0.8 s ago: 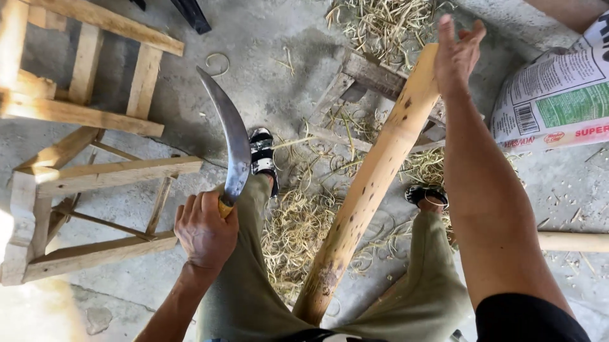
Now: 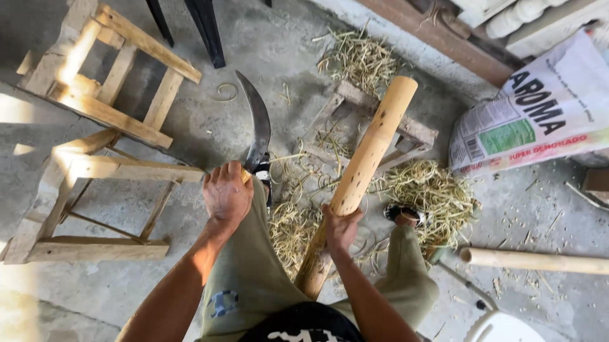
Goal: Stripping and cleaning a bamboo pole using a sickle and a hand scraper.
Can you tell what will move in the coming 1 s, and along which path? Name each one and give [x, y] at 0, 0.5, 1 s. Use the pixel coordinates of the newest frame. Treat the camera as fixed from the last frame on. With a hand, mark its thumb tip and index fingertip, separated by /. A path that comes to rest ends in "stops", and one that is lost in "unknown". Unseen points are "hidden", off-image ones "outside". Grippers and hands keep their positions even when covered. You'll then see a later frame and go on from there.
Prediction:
curved sickle with yellow handle: [260, 128] [264, 133] [284, 127]
left hand: [249, 180]/[238, 173] [251, 179]/[241, 172] [268, 176]/[258, 166]

